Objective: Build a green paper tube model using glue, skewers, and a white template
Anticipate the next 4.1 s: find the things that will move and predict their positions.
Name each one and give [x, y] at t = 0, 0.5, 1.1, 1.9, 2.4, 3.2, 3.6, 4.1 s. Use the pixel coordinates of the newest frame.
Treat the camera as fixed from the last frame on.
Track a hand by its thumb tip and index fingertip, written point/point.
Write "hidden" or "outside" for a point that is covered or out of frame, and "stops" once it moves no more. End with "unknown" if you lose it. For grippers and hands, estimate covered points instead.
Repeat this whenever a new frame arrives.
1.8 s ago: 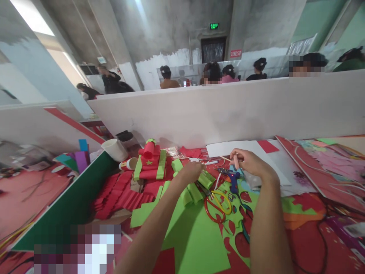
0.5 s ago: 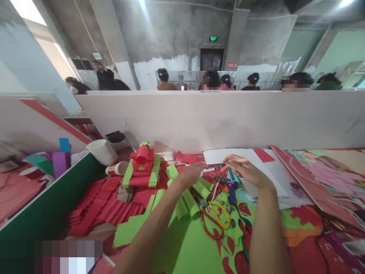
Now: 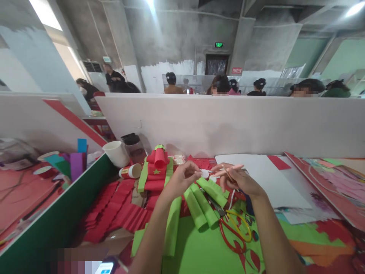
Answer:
thin wooden skewer: [228, 174] [219, 172] [213, 167] [215, 182] [214, 182] [217, 178] [210, 168] [213, 167]
pale pink stick: [228, 170] [224, 168] [213, 163] [191, 165] stops
left hand: [204, 174]/[200, 173] [208, 176]/[202, 175] [208, 167]/[203, 165] [208, 182]/[208, 186] [208, 196]/[209, 189] [209, 200]/[219, 188] [205, 195]/[213, 181] [207, 196]/[215, 181]
right hand: [226, 168]/[212, 173] [219, 167]/[207, 171] [216, 166]/[213, 181] [222, 186]/[217, 187] [223, 173]/[224, 175] [236, 163]/[234, 162] [257, 196]/[253, 192] [269, 233]/[256, 224]

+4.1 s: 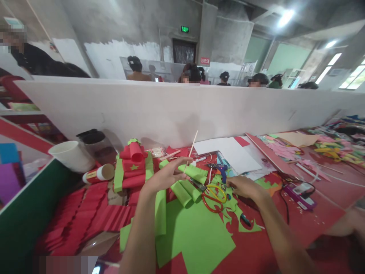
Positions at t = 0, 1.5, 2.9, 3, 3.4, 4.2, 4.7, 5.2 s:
thin wooden skewer: [191, 151] [191, 150] [190, 148] [189, 147] [185, 147] [189, 147] [213, 160] [210, 164]
teal-handled cutting pliers: [245, 219] [223, 198] [219, 190] [219, 191] [217, 191] [251, 191] [234, 174] [237, 172]
green paper scrap with cut-out holes: [233, 209] [224, 185] [209, 186] [211, 185] [209, 185] [227, 191] [229, 192] [233, 189]
left hand: [188, 175]/[194, 162] [188, 175]/[194, 163] [186, 175]/[193, 164] [185, 174]/[192, 165] [183, 174]/[189, 163] [186, 174]/[192, 163] [208, 184]/[217, 181] [203, 188]/[214, 180]
right hand: [237, 192]/[228, 189] [226, 182]/[223, 176] [218, 193]/[217, 187] [217, 196]/[218, 185] [220, 200]/[215, 180] [242, 189]/[230, 169] [228, 180]/[215, 164] [234, 178]/[223, 165]

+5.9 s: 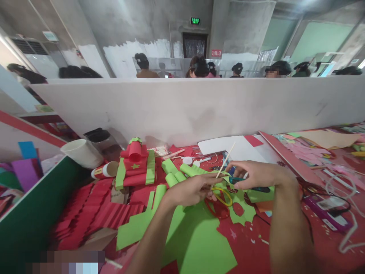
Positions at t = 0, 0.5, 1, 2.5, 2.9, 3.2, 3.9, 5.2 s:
thin wooden skewer: [225, 162] [228, 172] [222, 176] [219, 170] [221, 190] [211, 184] [187, 145] [181, 139]
teal-handled cutting pliers: [242, 181] [251, 181] [246, 181] [252, 177] [240, 158] [242, 157] [228, 160] [206, 148]
left hand: [213, 194]/[230, 185] [212, 202]/[231, 193] [205, 202]/[226, 193] [201, 199]/[210, 203] [205, 208]/[228, 209] [187, 205]/[203, 204] [188, 177]/[193, 156] [186, 163]/[187, 148]
right hand: [237, 188]/[226, 173] [238, 183]/[230, 173] [244, 187]/[234, 179] [258, 184]/[240, 171] [242, 162]/[229, 151] [241, 157]/[231, 152] [232, 154]/[225, 157] [206, 146]/[203, 139]

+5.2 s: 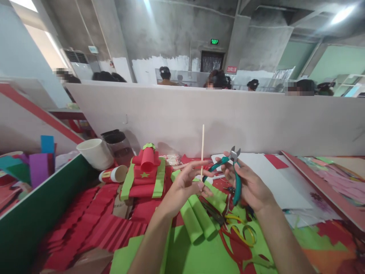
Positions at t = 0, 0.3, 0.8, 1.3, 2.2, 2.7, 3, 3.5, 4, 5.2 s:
thin wooden skewer: [202, 153] [196, 146] [168, 149] [192, 143] [206, 164] [205, 168] [206, 168] [206, 168] [206, 167] [203, 163]
teal-handled cutting pliers: [231, 167] [219, 170] [211, 173] [221, 171] [216, 194] [213, 191] [212, 191] [212, 191] [213, 191] [209, 191]
left hand: [207, 184]/[209, 165] [201, 179]/[202, 162] [192, 168]/[183, 158] [203, 171]/[198, 154] [200, 193]/[209, 173] [199, 191]/[208, 174] [200, 191]/[209, 173] [200, 190]/[209, 173] [200, 190]/[208, 171] [195, 191]/[204, 174]
right hand: [232, 165]/[227, 155] [222, 164]/[216, 156] [222, 168]/[203, 160] [221, 170]/[207, 167] [218, 201]/[212, 185] [215, 202]/[208, 186] [213, 202]/[205, 188] [211, 201]/[203, 188] [212, 200]/[203, 185] [205, 198]/[198, 179]

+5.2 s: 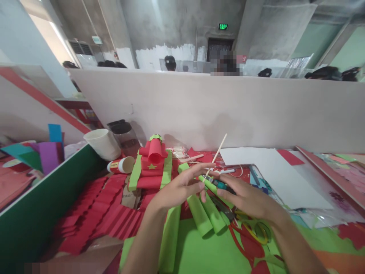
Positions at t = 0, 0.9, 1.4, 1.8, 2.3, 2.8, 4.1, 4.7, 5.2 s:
thin wooden skewer: [216, 155] [201, 160] [201, 159] [197, 158] [192, 156] [185, 153] [241, 166] [273, 245] [273, 245]
teal-handled cutting pliers: [221, 185] [212, 189] [213, 187] [225, 180] [251, 170] [280, 181] [291, 190] stops
short wooden skewer piece: hidden hidden hidden hidden [196, 182] hidden hidden [183, 192] [191, 190]
left hand: [208, 185]/[217, 167] [201, 191]/[215, 172] [203, 192]/[217, 173] [200, 183]/[207, 164] [204, 188]/[210, 162] [211, 187]/[216, 168] [213, 207]/[231, 201] [181, 194]/[183, 195] [195, 189]/[196, 193]
right hand: [217, 192]/[209, 172] [205, 192]/[210, 187] [207, 189]/[210, 185] [217, 182]/[217, 179] [244, 175]/[249, 173] [268, 183]/[279, 181] [224, 174]/[219, 173] [255, 218]/[249, 218] [229, 189]/[225, 185]

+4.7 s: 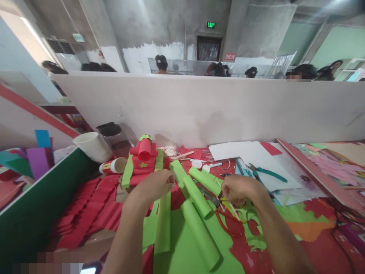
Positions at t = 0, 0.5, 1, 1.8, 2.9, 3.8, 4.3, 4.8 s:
green paper tube: [163, 221] [163, 221] [163, 221] [171, 215] [189, 181] [191, 181] [191, 180] [169, 190]
short wooden skewer piece: [172, 185] [179, 182] [186, 180] [204, 162] [195, 168] [194, 176] [195, 175] hidden
left hand: [170, 187]/[172, 188] [182, 181]/[183, 185] [186, 184]/[186, 183] [178, 187]/[176, 176] [200, 197]/[201, 176] [202, 193]/[202, 176] [200, 190]/[201, 172] [180, 185]/[176, 177]
right hand: [236, 202]/[231, 203] [212, 179]/[209, 176] [189, 186]/[188, 184] [206, 165]/[207, 165] [196, 172]/[195, 171] [196, 179]/[195, 179] [197, 178]/[196, 175] [219, 157]/[215, 152]

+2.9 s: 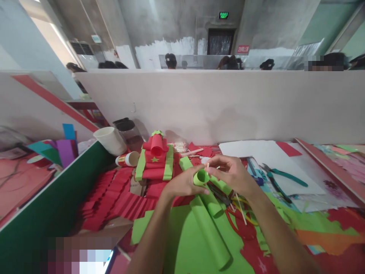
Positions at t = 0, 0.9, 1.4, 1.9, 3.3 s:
green paper tube: [200, 178] [202, 178] [202, 177] [180, 185] [176, 206]
short wooden skewer piece: [208, 165] [205, 173] [206, 173] hidden [204, 168]
left hand: [211, 195]/[212, 173] [213, 191]/[212, 174] [211, 188]/[212, 170] [191, 182]/[186, 173] [202, 173]/[202, 173]
right hand: [208, 169]/[206, 168] [207, 177]/[207, 177] [209, 176]/[207, 172] [233, 155]/[228, 150] [207, 172]/[207, 166]

